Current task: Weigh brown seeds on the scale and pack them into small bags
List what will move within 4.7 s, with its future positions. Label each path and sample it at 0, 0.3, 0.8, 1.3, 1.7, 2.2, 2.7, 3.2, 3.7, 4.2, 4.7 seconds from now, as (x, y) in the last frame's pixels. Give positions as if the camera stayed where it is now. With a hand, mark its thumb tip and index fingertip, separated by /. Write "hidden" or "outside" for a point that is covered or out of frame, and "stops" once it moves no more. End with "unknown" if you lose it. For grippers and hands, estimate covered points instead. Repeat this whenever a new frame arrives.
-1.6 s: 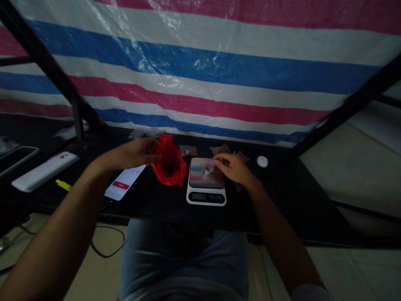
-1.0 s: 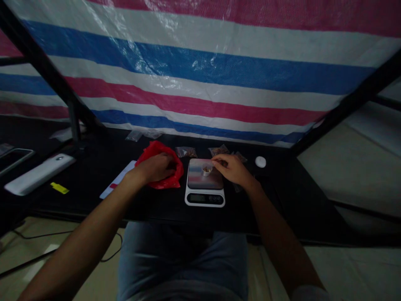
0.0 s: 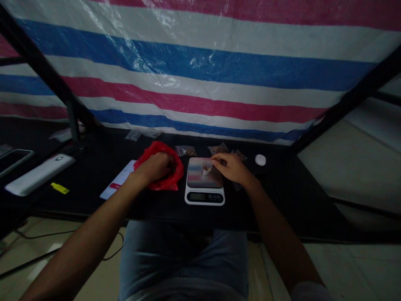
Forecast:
left hand: (169, 167)/(174, 168) (165, 170)/(171, 169) (166, 170)/(172, 171) (165, 166)/(172, 167) (192, 160)/(199, 162) (206, 164)/(208, 170) (208, 167)/(215, 168) (215, 163)/(219, 166) (199, 179)/(200, 177) (200, 159)/(203, 158) (181, 159)/(180, 160)

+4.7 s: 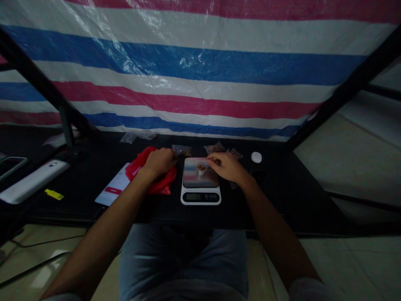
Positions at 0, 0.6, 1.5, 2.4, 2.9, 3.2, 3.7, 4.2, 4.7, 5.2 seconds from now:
red plastic bag of seeds: (150, 171) (150, 171) (150, 171) (150, 171) (151, 170) (152, 170) (155, 170) (148, 170) (142, 170) (142, 189)
left hand: (176, 161)/(176, 161) (201, 162)/(203, 165) (171, 171)/(175, 167) (164, 171)/(171, 170) (165, 170)/(168, 169) (165, 171)/(173, 168) (149, 173)/(139, 181) (157, 157)/(152, 142) (148, 155)/(149, 147) (151, 173)/(149, 170)
right hand: (208, 161)/(204, 162) (208, 161)/(205, 163) (208, 162)/(205, 163) (208, 163)/(205, 163) (208, 163)/(205, 163) (208, 163)/(205, 164) (209, 161)/(205, 163) (166, 184)/(162, 182) (164, 179)/(161, 179) (164, 205)/(157, 188)

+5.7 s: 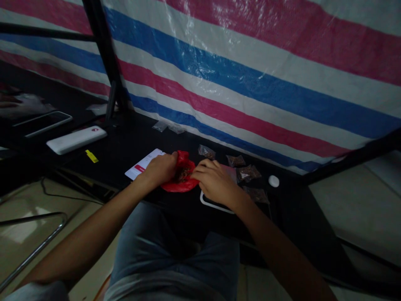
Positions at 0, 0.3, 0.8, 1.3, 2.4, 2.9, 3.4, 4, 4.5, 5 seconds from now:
left hand: (175, 164)/(174, 160) (185, 162)/(180, 148) (188, 166)/(193, 166) (186, 160)/(188, 162) (180, 177)/(188, 172) (182, 173)/(184, 176) (181, 174)/(184, 175) (182, 179)/(188, 178) stops
right hand: (199, 181)/(191, 180) (196, 179)/(190, 180) (191, 187)/(190, 189) (191, 174)/(191, 173) (186, 178)/(182, 180) (189, 175)/(185, 179) (199, 167)/(192, 166) (225, 172)/(220, 173) (228, 174)/(222, 172) (232, 168)/(227, 164)

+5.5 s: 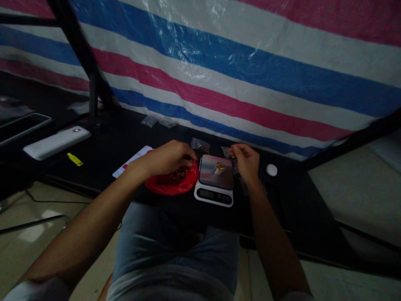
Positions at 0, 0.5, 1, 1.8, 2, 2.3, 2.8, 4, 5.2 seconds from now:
left hand: (191, 163)/(198, 164) (221, 166)/(225, 172) (219, 166)/(225, 170) (221, 165)/(231, 160) (221, 164)/(234, 159) (223, 164)/(239, 157) (205, 155)/(208, 155) (187, 168)/(192, 170) (218, 152)/(228, 147)
right hand: (233, 145)/(231, 148) (228, 160)/(225, 160) (225, 165)/(224, 166) (225, 163)/(224, 164) (225, 162)/(223, 161) (226, 163)/(224, 163) (232, 155)/(229, 162) stops

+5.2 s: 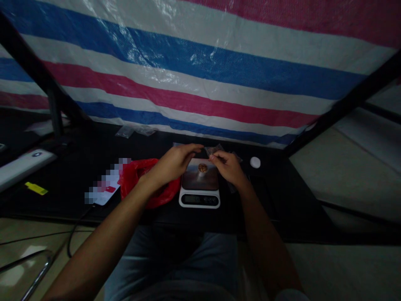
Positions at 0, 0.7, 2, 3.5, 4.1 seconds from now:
small white cup: (202, 170) (202, 170) (205, 163) (206, 163) hidden
small clear bag of seeds: (179, 145) (177, 143) (188, 158) (182, 154) (185, 155)
left hand: (195, 154)/(206, 148) (180, 146)/(181, 135) (200, 173)/(199, 149) (196, 163)/(188, 136) (202, 171)/(192, 137)
right hand: (210, 156)/(208, 162) (210, 158)/(208, 162) (204, 167)/(200, 155) (206, 169)/(203, 159) (205, 160)/(204, 162)

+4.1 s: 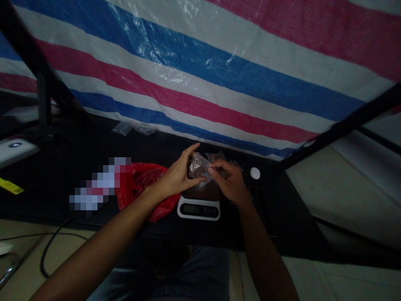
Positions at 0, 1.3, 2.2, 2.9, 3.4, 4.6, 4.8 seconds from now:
small clear bag of seeds: (200, 167) (201, 171) (201, 174) (201, 172) (201, 173) (184, 136) (192, 148)
left hand: (206, 180)/(199, 144) (199, 161)/(200, 162) (202, 166)/(203, 167) (201, 164)/(199, 167) (204, 167)/(202, 170) (187, 146)/(187, 141) (194, 159)/(196, 151)
right hand: (210, 169)/(209, 170) (211, 167)/(210, 169) (210, 169)/(209, 172) (209, 169)/(206, 171) (207, 170)/(206, 171) (233, 157)/(224, 161) (228, 158)/(220, 164)

